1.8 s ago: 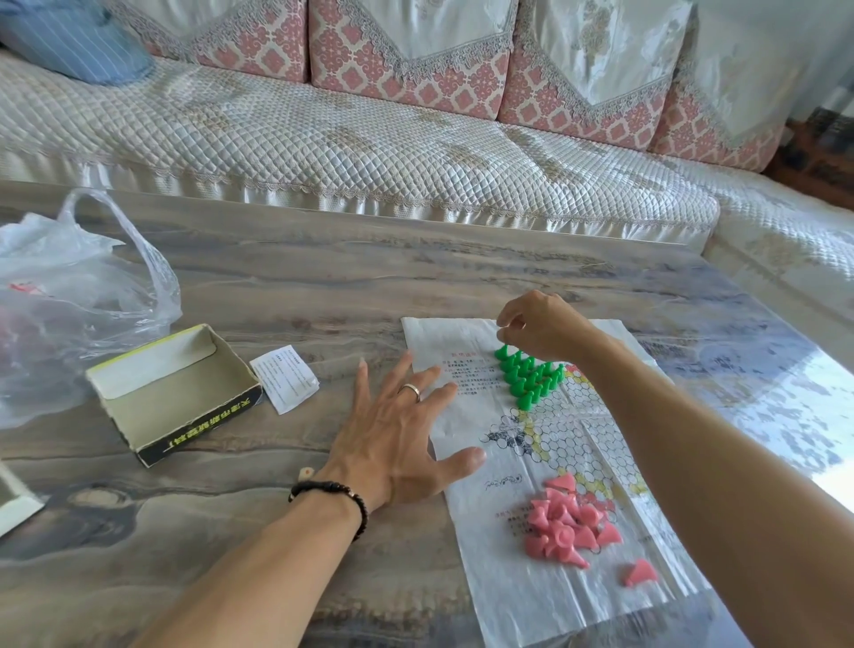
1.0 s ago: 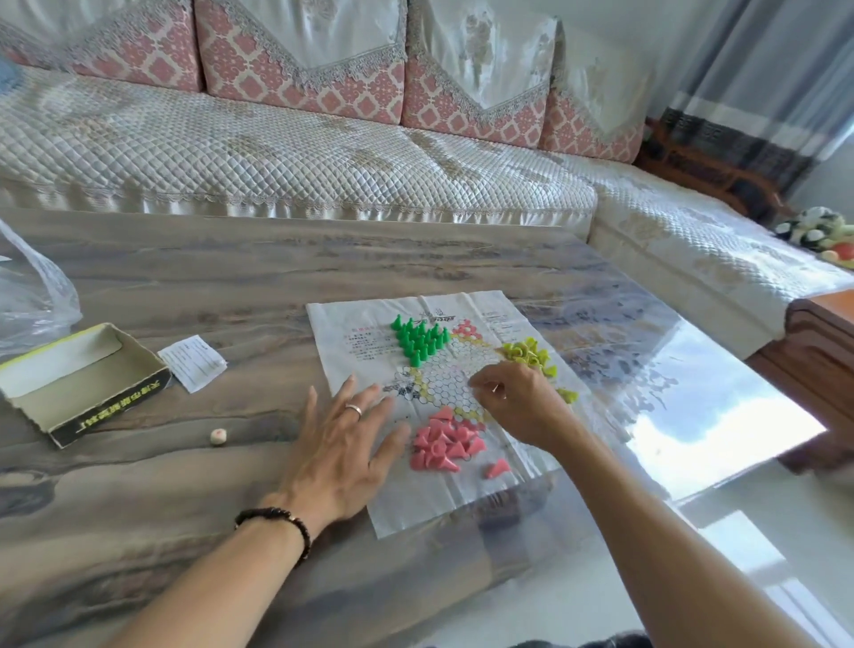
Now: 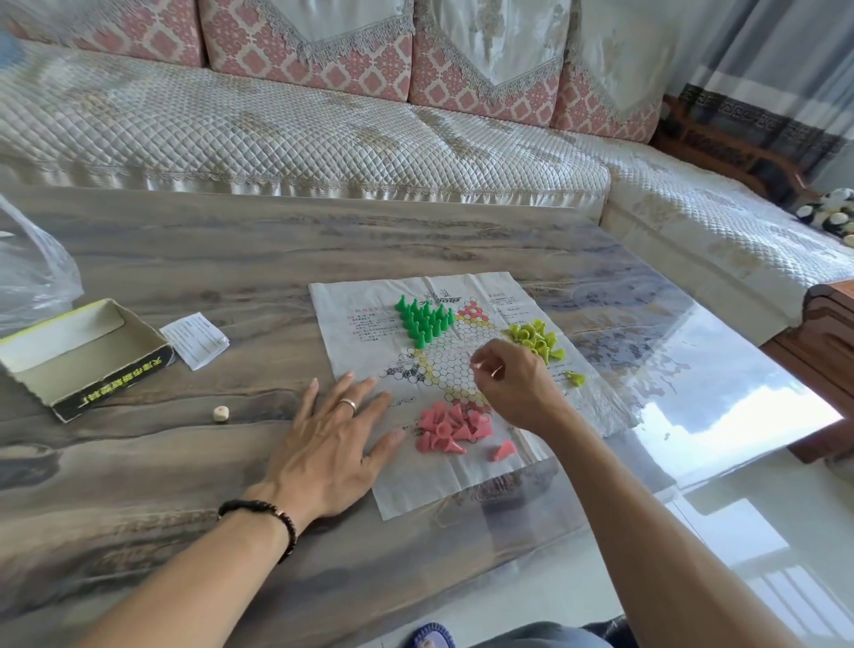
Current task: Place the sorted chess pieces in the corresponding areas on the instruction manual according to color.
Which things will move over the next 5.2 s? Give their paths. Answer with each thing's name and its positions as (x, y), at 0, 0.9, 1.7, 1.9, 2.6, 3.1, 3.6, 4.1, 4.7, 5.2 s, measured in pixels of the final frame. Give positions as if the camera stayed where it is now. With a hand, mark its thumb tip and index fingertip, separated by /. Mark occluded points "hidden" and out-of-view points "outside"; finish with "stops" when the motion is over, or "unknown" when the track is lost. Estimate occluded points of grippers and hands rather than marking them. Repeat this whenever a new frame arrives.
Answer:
pink cone game piece: (478, 367) (442, 383) stops
pink cone game piece: hidden hidden (481, 386) (473, 382) (459, 384) stops
pink cone game piece: hidden hidden hidden hidden hidden (476, 423) (495, 384) (472, 391) stops
right hand: (477, 369)/(471, 364) (456, 374)/(453, 361) (475, 387)/(476, 387) (467, 385)/(467, 383) (457, 387)/(462, 377) (483, 421)/(462, 414) (493, 383)/(494, 384) (472, 388)/(476, 384) (471, 388)/(480, 373) (501, 452)/(488, 444)

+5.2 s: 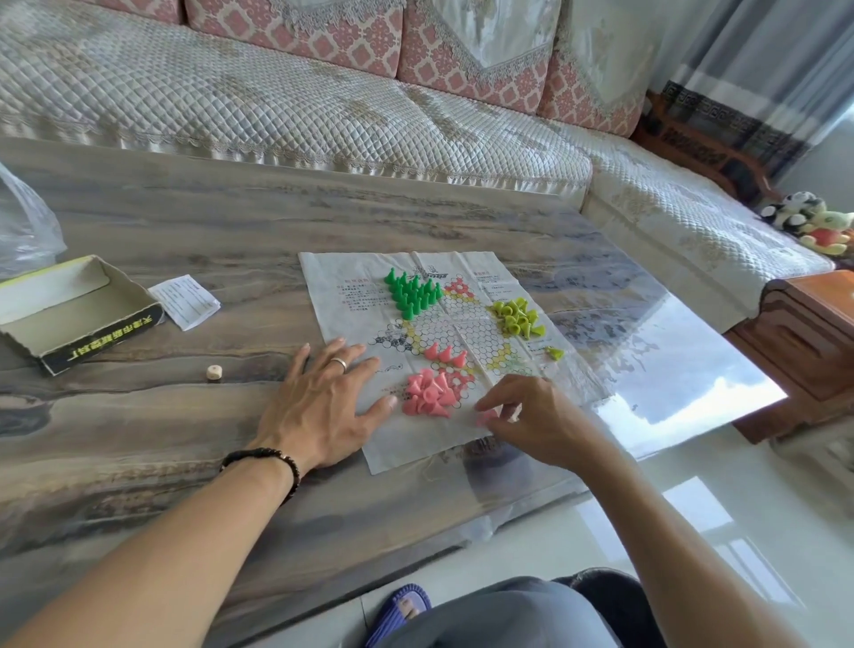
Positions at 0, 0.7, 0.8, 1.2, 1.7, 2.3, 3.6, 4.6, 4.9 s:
pink cone game piece: (487, 415) (472, 368) (471, 367) (472, 365) (472, 362) (472, 362) (472, 362) hidden hidden
pink cone game piece: hidden hidden hidden hidden (460, 382) (466, 391) (486, 366) hidden hidden
right hand: (485, 416)/(473, 408) (474, 364)/(476, 360) (471, 363)/(473, 360) (471, 364)/(474, 345) (460, 382)/(456, 367) (471, 392)/(464, 391) (497, 368)/(497, 358) (456, 360)/(472, 351) (454, 353)/(451, 353)

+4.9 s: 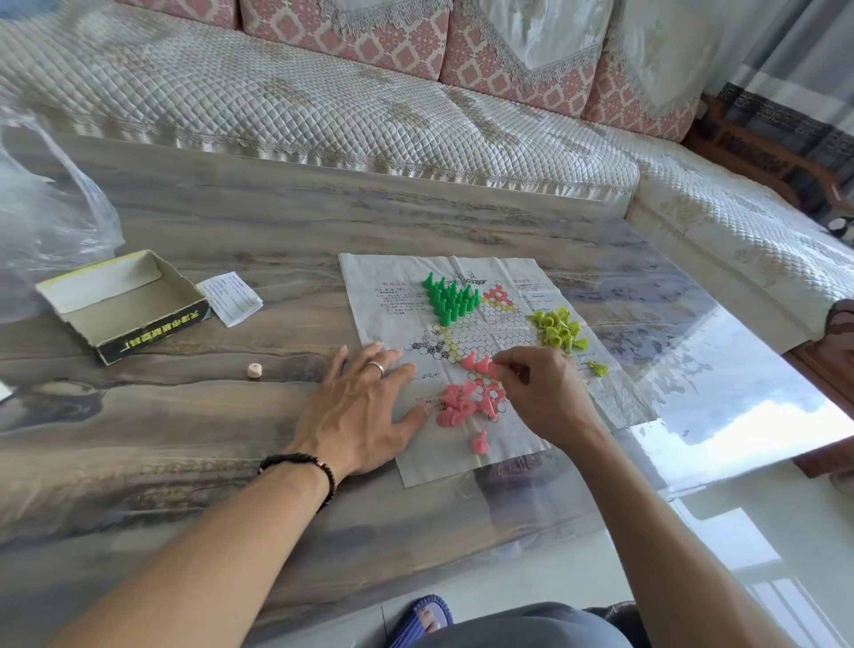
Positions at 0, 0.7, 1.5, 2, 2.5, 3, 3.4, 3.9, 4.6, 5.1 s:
pink cone game piece: (495, 373) (474, 376) stops
pink cone game piece: hidden hidden (490, 390) (496, 379) (497, 374) (489, 378) stops
pink cone game piece: hidden hidden hidden hidden hidden hidden hidden (476, 389) (521, 382) (511, 383)
right hand: (494, 364)/(491, 364) (478, 370)/(475, 368) (493, 388)/(490, 383) (495, 376)/(501, 380) (510, 373)/(506, 375) (505, 371)/(495, 375) (498, 370)/(493, 362) (474, 384)/(473, 385) (516, 386)/(528, 380) (522, 376)/(516, 377)

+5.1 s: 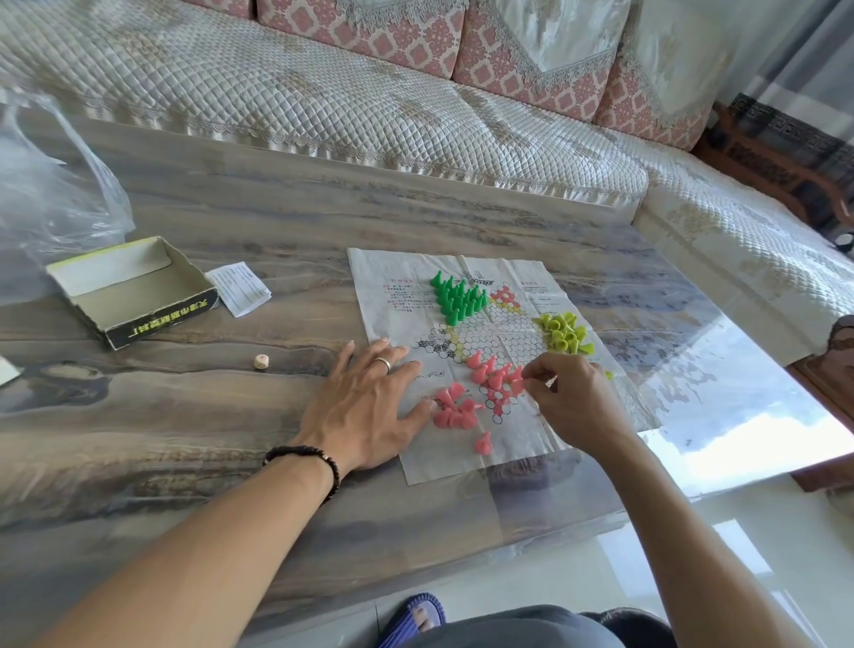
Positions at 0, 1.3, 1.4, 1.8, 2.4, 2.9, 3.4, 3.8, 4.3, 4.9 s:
pink cone game piece: hidden (473, 409) (476, 405) (518, 391) (528, 387) (524, 390) (525, 391) (525, 392) (525, 392) hidden
pink cone game piece: (455, 390) (455, 390) (455, 390) (455, 390) (455, 390) (455, 390) (455, 390) (485, 381) (529, 382) (493, 389)
right hand: (528, 379)/(522, 379) (476, 410)/(469, 403) (480, 404)/(478, 401) (516, 392)/(525, 396) (546, 380)/(534, 390) (534, 379)/(529, 372) (465, 380)/(445, 367) (477, 379)/(470, 375) (528, 359)/(526, 360) (500, 380)/(490, 381)

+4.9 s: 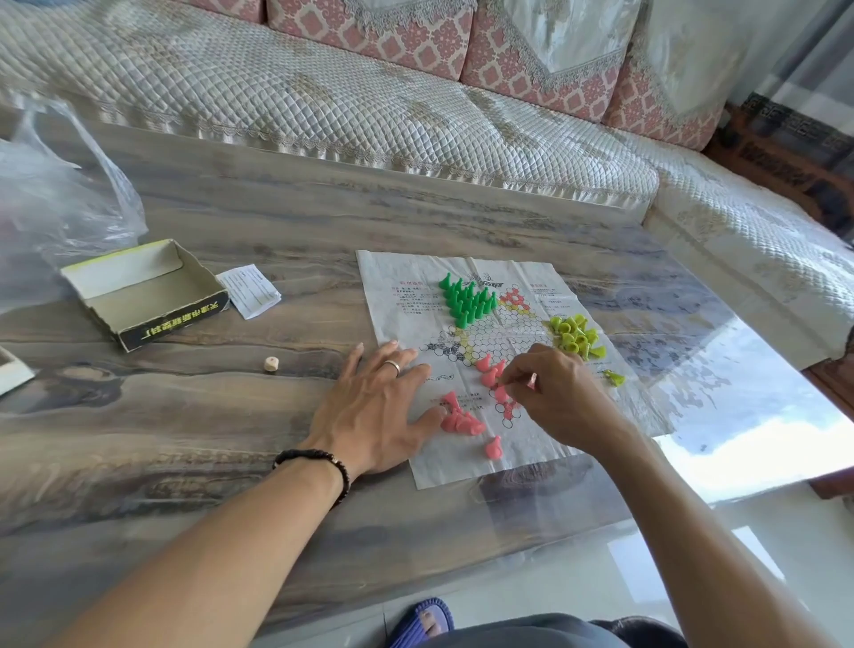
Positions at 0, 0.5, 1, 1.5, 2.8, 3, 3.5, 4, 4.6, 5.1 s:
pink cone game piece: (450, 401) (450, 401) (448, 404) (517, 379) (511, 397) stops
pink cone game piece: hidden hidden hidden (477, 428) (477, 428) (477, 428) (478, 422) (536, 398) (526, 402) hidden
left hand: (448, 401)/(429, 357) (447, 405)/(430, 357) (447, 410)/(431, 363) (447, 411)/(430, 358) (451, 423)/(428, 360) (453, 421)/(429, 358) (454, 448)/(440, 364) (451, 456)/(430, 374) (451, 450)/(425, 379) (454, 453)/(426, 382)
right hand: (510, 383)/(500, 385) (503, 373)/(498, 368) (445, 388)/(442, 385) (510, 378)/(530, 367) (520, 386)/(514, 387) (513, 388)/(510, 392) (479, 418)/(473, 400) (538, 400)/(540, 399) (544, 397)/(530, 398) (527, 422)/(507, 400)

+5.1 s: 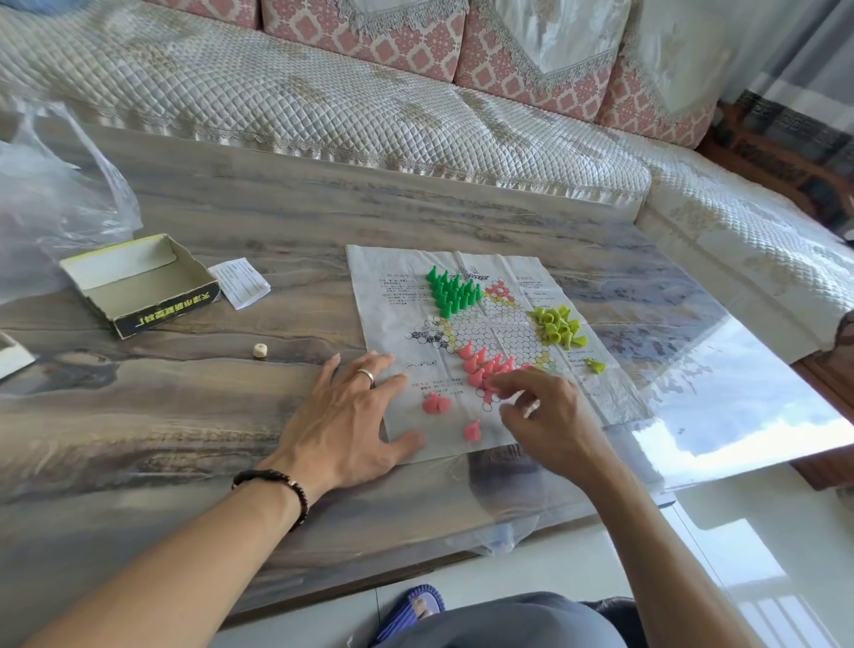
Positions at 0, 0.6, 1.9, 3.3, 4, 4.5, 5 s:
pink cone game piece: (472, 432) (487, 399) (481, 392) stops
pink cone game piece: (442, 405) (442, 405) (442, 405) (511, 395) (496, 396) hidden hidden
pink cone game piece: (431, 404) (431, 404) (431, 404) (431, 404) (431, 404) (427, 405) (489, 397)
right hand: (505, 403)/(486, 383) (481, 404)/(485, 405) (488, 376)/(481, 371) (521, 392)/(510, 391) (509, 390)/(503, 382) (431, 396)/(428, 382) (495, 392)/(487, 390)

